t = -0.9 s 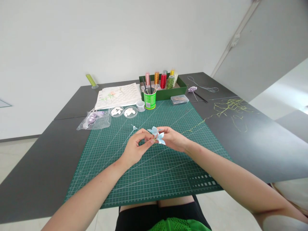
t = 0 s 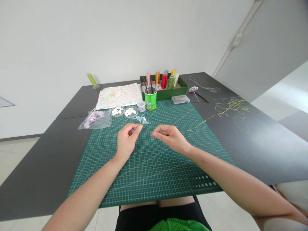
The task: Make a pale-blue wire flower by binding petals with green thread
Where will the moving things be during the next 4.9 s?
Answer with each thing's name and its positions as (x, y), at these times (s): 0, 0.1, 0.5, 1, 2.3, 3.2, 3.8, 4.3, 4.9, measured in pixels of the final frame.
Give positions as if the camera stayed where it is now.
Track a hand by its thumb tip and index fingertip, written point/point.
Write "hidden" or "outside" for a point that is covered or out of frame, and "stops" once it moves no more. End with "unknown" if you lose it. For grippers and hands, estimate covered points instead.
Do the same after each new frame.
pale-blue wire flower: (142, 120) (142, 120) (146, 123) (163, 143) (154, 132) (142, 122) (152, 130) (163, 143) (164, 146)
left hand: (141, 126)/(142, 128) (141, 126)/(142, 128) (144, 129)/(144, 131) (156, 146)/(158, 149) (148, 136)/(149, 139) (138, 127)/(139, 129) (146, 134)/(147, 137) (154, 145)/(156, 147) (157, 149)/(158, 152)
right hand: (151, 134)/(154, 138) (153, 133)/(155, 138) (156, 133)/(155, 139) (161, 128)/(157, 131) (155, 131)/(154, 134) (157, 142)/(157, 144) (158, 145)/(154, 145) (158, 129)/(154, 130) (156, 129)/(153, 130)

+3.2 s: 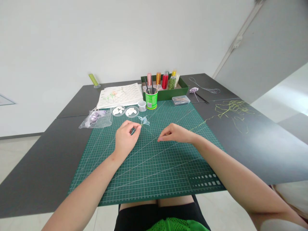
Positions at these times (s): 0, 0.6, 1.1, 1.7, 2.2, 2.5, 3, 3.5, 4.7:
pale-blue wire flower: (144, 121) (153, 129) (164, 142) (165, 144) (164, 143) (157, 132) (148, 122) stops
left hand: (139, 126)/(141, 128) (147, 133)/(148, 136) (155, 144)/(157, 146) (158, 147)/(159, 151) (158, 146)/(157, 151) (151, 137)/(152, 141) (144, 130)/(146, 131) (145, 128)/(145, 130) (145, 128)/(145, 131)
right hand: (158, 141)/(158, 143) (159, 143)/(155, 143) (159, 128)/(156, 129) (158, 128)/(154, 129) (156, 130)/(154, 131) (156, 133)/(157, 135) (156, 137)/(154, 140) (158, 130)/(154, 135) (153, 135)/(149, 136)

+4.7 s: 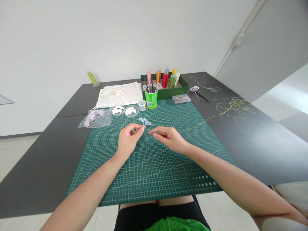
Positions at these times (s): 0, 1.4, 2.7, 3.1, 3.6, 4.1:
pale-blue wire flower: (145, 122) (163, 143) (155, 129) (148, 123) (145, 121) (151, 128)
left hand: (145, 128)/(144, 131) (155, 146)/(158, 148) (149, 135)/(150, 137) (144, 130)/(145, 132) (141, 127)/(142, 129) (145, 133)/(147, 134)
right hand: (153, 135)/(148, 136) (158, 131)/(155, 132) (157, 132)/(159, 137) (156, 137)/(156, 140) (155, 147)/(154, 150) (158, 143)/(153, 145)

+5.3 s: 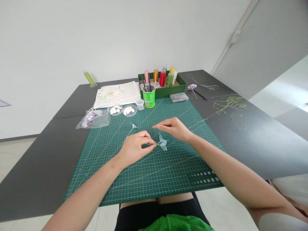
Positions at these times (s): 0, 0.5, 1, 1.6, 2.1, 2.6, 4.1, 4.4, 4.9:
pale-blue wire flower: (162, 143) (161, 144) (162, 142) (148, 125) (150, 128) (144, 123) stops
left hand: (153, 145)/(155, 148) (155, 147)/(156, 149) (155, 145)/(155, 148) (144, 131)/(146, 132) (147, 133)/(146, 135) (142, 128)/(141, 131) (149, 133)/(150, 133) (149, 134)/(151, 133) (149, 131)/(150, 133)
right hand: (155, 127)/(152, 128) (156, 127)/(152, 129) (155, 128)/(152, 130) (151, 135)/(149, 139) (153, 127)/(152, 135) (169, 117)/(170, 119) (148, 129)/(149, 132) stops

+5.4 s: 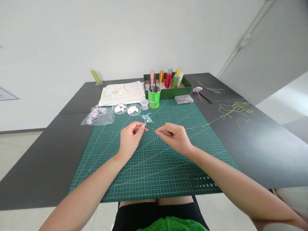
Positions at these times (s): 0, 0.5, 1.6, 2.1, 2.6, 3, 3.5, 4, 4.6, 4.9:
pale-blue wire flower: (147, 119) (150, 122) (169, 145) (157, 127) (147, 119) (147, 119) (155, 128) (167, 141) (171, 148) (166, 138)
left hand: (145, 125)/(146, 127) (147, 128)/(148, 131) (160, 147)/(161, 150) (149, 133)/(151, 136) (143, 125)/(143, 129) (143, 125)/(144, 128) (151, 133)/(151, 136) (158, 145)/(159, 148) (162, 150)/(163, 154) (159, 142)/(160, 145)
right hand: (157, 132)/(155, 134) (161, 137)/(159, 140) (162, 127)/(163, 129) (160, 131)/(159, 133) (156, 136)/(156, 140) (157, 137)/(157, 141) (162, 132)/(159, 134) (163, 127)/(162, 130) (162, 127)/(161, 129) (161, 127)/(161, 130)

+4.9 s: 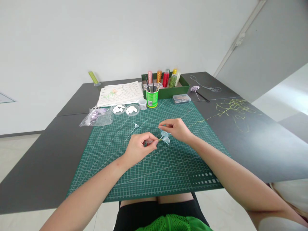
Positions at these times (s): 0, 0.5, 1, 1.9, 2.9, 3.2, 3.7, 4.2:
pale-blue wire flower: (164, 137) (153, 123) (147, 119) (147, 119) (165, 139) (169, 143) (166, 136) (151, 122)
left hand: (157, 141)/(158, 144) (147, 130)/(148, 134) (143, 126)/(144, 129) (142, 125)/(144, 127) (156, 143)/(158, 146) (160, 146)/(161, 149) (157, 142)/(159, 144) (147, 130)/(147, 131)
right hand: (159, 126)/(159, 129) (158, 129)/(157, 131) (157, 132)/(156, 134) (156, 136)/(156, 140) (160, 126)/(157, 126) (160, 125)/(156, 125) (159, 128)/(156, 128) (158, 137)/(155, 137)

